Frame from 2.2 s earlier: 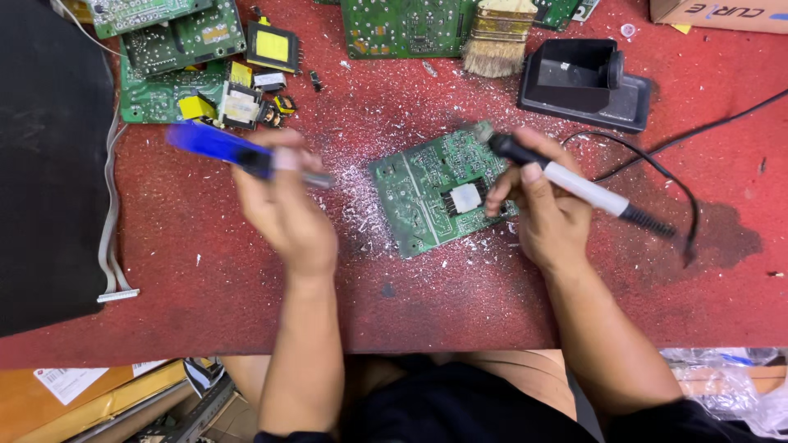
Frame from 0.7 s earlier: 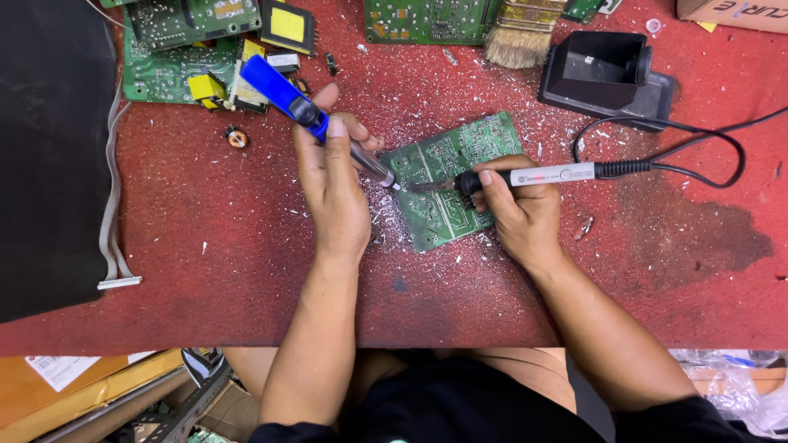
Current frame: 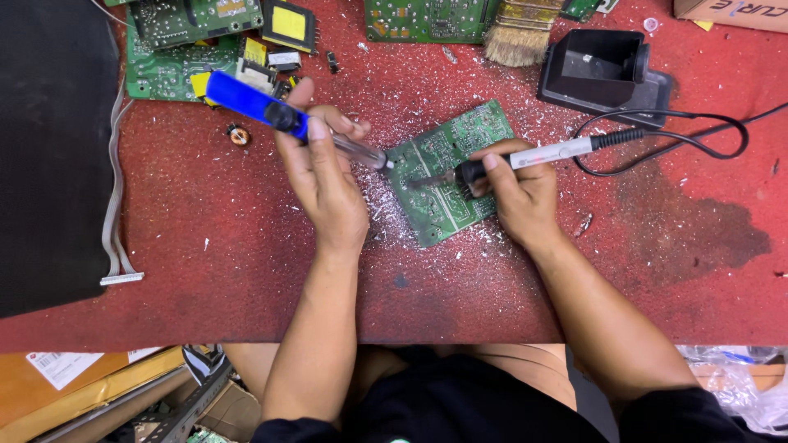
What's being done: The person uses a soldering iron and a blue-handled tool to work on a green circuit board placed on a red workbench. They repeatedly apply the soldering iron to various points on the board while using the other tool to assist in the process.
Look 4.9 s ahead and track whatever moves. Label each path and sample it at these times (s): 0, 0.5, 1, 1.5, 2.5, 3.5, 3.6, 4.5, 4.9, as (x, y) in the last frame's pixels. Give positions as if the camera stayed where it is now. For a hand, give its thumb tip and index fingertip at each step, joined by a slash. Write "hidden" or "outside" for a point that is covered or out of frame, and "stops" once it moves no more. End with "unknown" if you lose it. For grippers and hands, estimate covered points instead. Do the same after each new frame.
blue and silver desoldering pump: (302, 126) (304, 116) (312, 117) (332, 152) (375, 199) (366, 180) stops
white and black soldering iron: (526, 159) (578, 205) (588, 208) (535, 106) (570, 162) (567, 175) (566, 176) (565, 167) (561, 163)
green circuit board with white square component: (453, 172) (453, 172) (453, 172) (433, 156) (423, 148) stops
left hand: (315, 128)/(307, 90) (319, 119)/(308, 81) (328, 122)/(318, 83) (347, 161)/(345, 124) (385, 203)/(385, 168) (381, 185)/(383, 150) (380, 186)/(385, 148) (381, 185)/(385, 151) (376, 188)/(379, 150)
right hand: (486, 155)/(475, 154) (584, 190)/(545, 186) (596, 193)/(556, 186) (528, 88)/(497, 82) (535, 146)/(516, 159) (518, 165)/(512, 175) (518, 167)/(514, 177) (520, 165)/(518, 170) (515, 165)/(515, 170)

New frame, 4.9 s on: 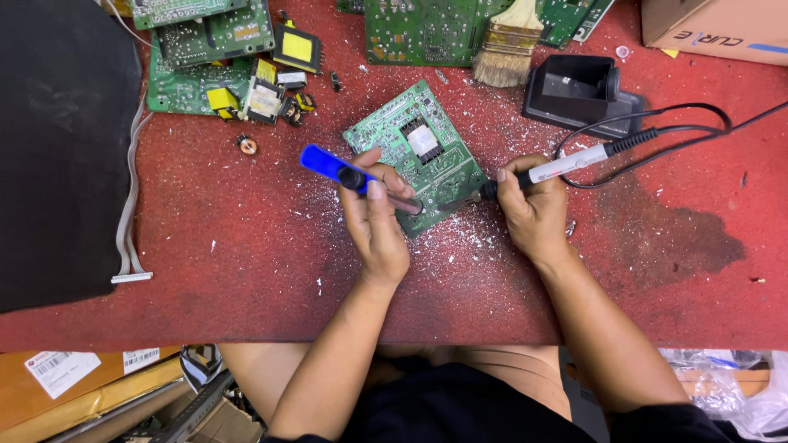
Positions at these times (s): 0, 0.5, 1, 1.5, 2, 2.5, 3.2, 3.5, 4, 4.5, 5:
blue and silver desoldering pump: (363, 183) (364, 176) (365, 176) (369, 177) (365, 177) (368, 177) (369, 175) (365, 179) (371, 180) (462, 190) (317, 236)
white and black soldering iron: (544, 172) (546, 174) (553, 208) (556, 219) (560, 215) (556, 221) (545, 226) (539, 223) (556, 208) (587, 199) (571, 198)
left hand: (375, 188)/(377, 155) (371, 184)/(376, 150) (375, 183)/(378, 152) (380, 183)/(381, 151) (376, 182)/(375, 149) (380, 184)/(379, 152) (380, 184)/(381, 152) (378, 186)/(377, 154) (382, 188)/(383, 155) (468, 202)/(470, 171) (242, 286)/(348, 249)
right hand: (502, 174)/(503, 179) (503, 177)/(505, 179) (504, 203)/(505, 203) (511, 206)/(511, 206) (523, 202)/(521, 206) (514, 209)/(514, 208) (488, 212)/(495, 206) (482, 210)/(489, 207) (503, 202)/(507, 201) (545, 181)/(549, 183) (527, 187)/(528, 189)

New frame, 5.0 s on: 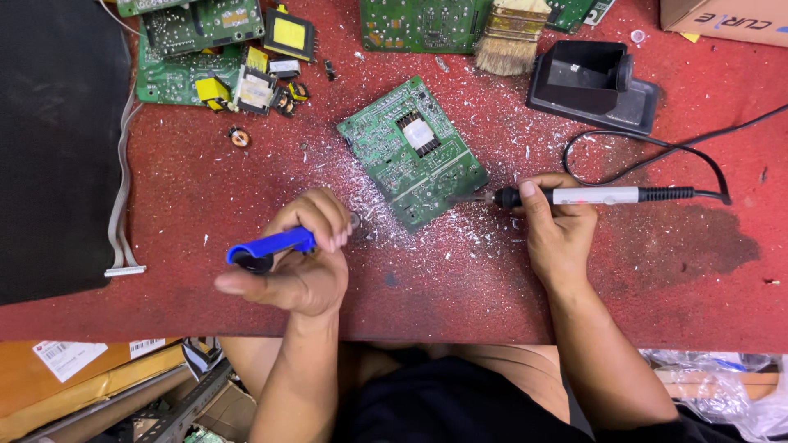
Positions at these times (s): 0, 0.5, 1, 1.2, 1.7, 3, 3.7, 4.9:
blue and silver desoldering pump: (297, 239) (297, 186) (345, 184) (354, 191) (360, 193) (338, 159) (356, 162) (304, 203)
white and black soldering iron: (571, 196) (567, 194) (561, 193) (559, 194) (555, 193) (549, 196) (552, 197) (574, 189)
left hand: (215, 292)/(331, 251) (271, 172)/(273, 127) (313, 172)/(364, 160) (326, 182)/(377, 175) (339, 185)/(387, 182) (348, 158)/(343, 131) (366, 164)/(365, 133) (222, 230)/(332, 218)
right hand: (525, 184)/(526, 185) (522, 183)/(522, 184) (517, 182)/(518, 186) (515, 184)/(515, 189) (507, 186)/(508, 192) (494, 197)/(496, 193) (498, 198)/(501, 193) (527, 176)/(525, 172)

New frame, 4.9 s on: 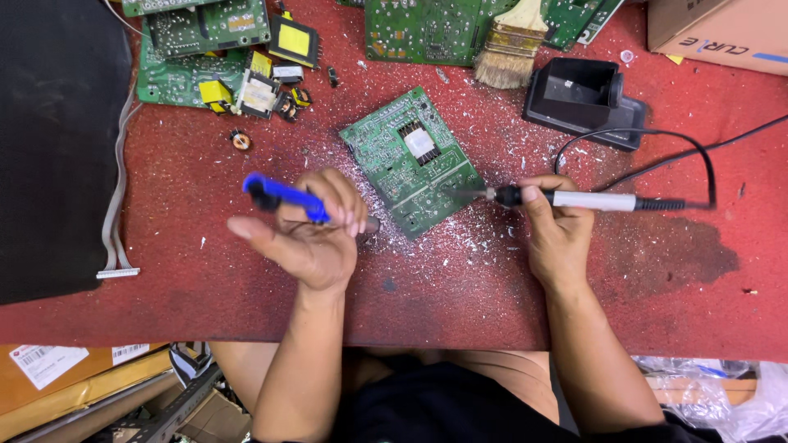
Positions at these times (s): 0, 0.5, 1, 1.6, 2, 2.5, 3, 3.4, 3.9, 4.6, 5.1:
blue and silver desoldering pump: (313, 207) (317, 175) (336, 188) (345, 151) (344, 149) (342, 169) (335, 178) (349, 124) (358, 131) (365, 136) (364, 135)
white and black soldering iron: (570, 199) (566, 199) (551, 148) (588, 123) (584, 130) (536, 152) (548, 153) (560, 179) (548, 180) stops
green circuit board with white square component: (412, 161) (412, 161) (415, 167) (433, 127) (435, 161) (421, 168) (421, 152) stops
left hand: (231, 232)/(339, 223) (302, 151)/(265, 96) (359, 143)/(340, 144) (381, 127)/(378, 94) (380, 124)/(374, 103) (366, 145)/(356, 137) (355, 143)/(344, 133) (341, 106)/(344, 78) (353, 118)/(361, 90) (373, 128)/(381, 96) (382, 129)/(382, 99)
right hand: (525, 185)/(523, 182) (525, 184)/(526, 173) (524, 133)/(512, 125) (597, 105)/(565, 87) (595, 109)/(552, 98) (498, 146)/(489, 134) (508, 144)/(499, 134) (522, 175)/(514, 178) (509, 176)/(504, 179) (498, 188)/(499, 187) (494, 191)/(495, 186)

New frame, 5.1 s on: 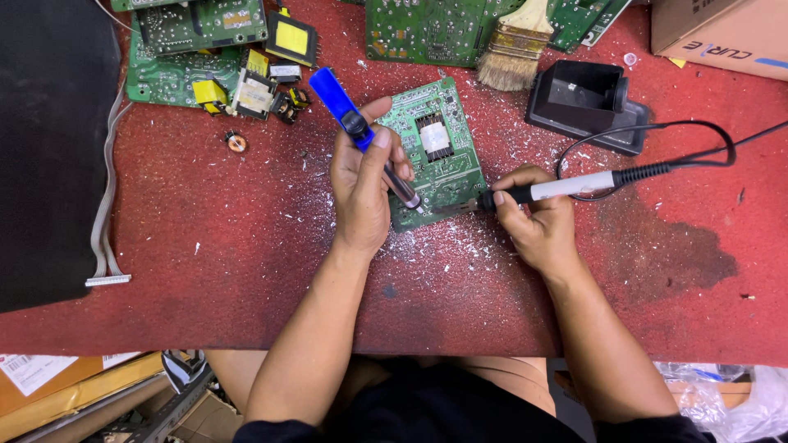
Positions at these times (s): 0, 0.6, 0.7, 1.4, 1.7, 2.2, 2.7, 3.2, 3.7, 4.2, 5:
blue and silver desoldering pump: (367, 140) (369, 141) (369, 142) (367, 145) (372, 145) (383, 148) (364, 149) (311, 168) (306, 149) (324, 162) (314, 152)
white and black soldering iron: (548, 190) (547, 193) (548, 195) (546, 198) (547, 201) (558, 188) (572, 188) (553, 189) (560, 201) (451, 236) (580, 190)
green circuit board with white square component: (426, 154) (426, 154) (426, 154) (426, 154) (426, 154) (426, 154) (426, 154) (426, 154) (426, 154) (407, 160) (415, 160)
left hand: (386, 135)/(385, 103) (393, 139)/(390, 105) (393, 139)/(390, 104) (376, 140)/(375, 102) (384, 143)/(382, 106) (400, 147)/(404, 115) (381, 152)/(402, 135) (255, 150)/(328, 189) (285, 125)/(267, 73) (316, 155)/(327, 112) (302, 140)/(316, 101)
right hand: (497, 197)/(499, 191) (498, 201)/(497, 190) (496, 205)/(497, 192) (495, 204)/(505, 191) (496, 202)/(508, 195) (505, 193)/(515, 190) (528, 180)/(536, 180) (509, 187)/(515, 186) (516, 197)/(527, 177) (424, 220)/(419, 203) (566, 168)/(569, 137)

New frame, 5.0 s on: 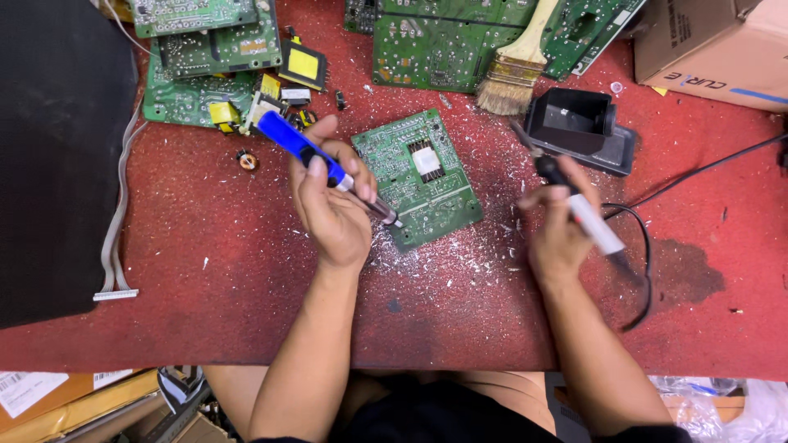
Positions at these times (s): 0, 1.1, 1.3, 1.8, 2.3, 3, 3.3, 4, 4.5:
blue and silver desoldering pump: (329, 170) (367, 159) (368, 158) (368, 159) (373, 160) (378, 160) (373, 158) (379, 156) (381, 158)
white and black soldering iron: (577, 207) (545, 205) (546, 205) (546, 216) (536, 224) (512, 240) (550, 222) (547, 255) (539, 267)
left hand: (319, 158)/(332, 122) (379, 158)/(373, 125) (378, 158)/(375, 130) (380, 158)/(374, 126) (385, 163)/(380, 124) (394, 165)/(388, 124) (389, 162)/(382, 123) (394, 162)/(388, 121) (398, 164)/(391, 124)
right hand: (564, 187)/(565, 157) (505, 196)/(503, 203) (506, 197)/(503, 204) (507, 203)/(501, 212) (487, 221)/(486, 219) (450, 238)/(458, 224) (500, 220)/(508, 209) (499, 240)/(511, 238) (492, 246)/(503, 246)

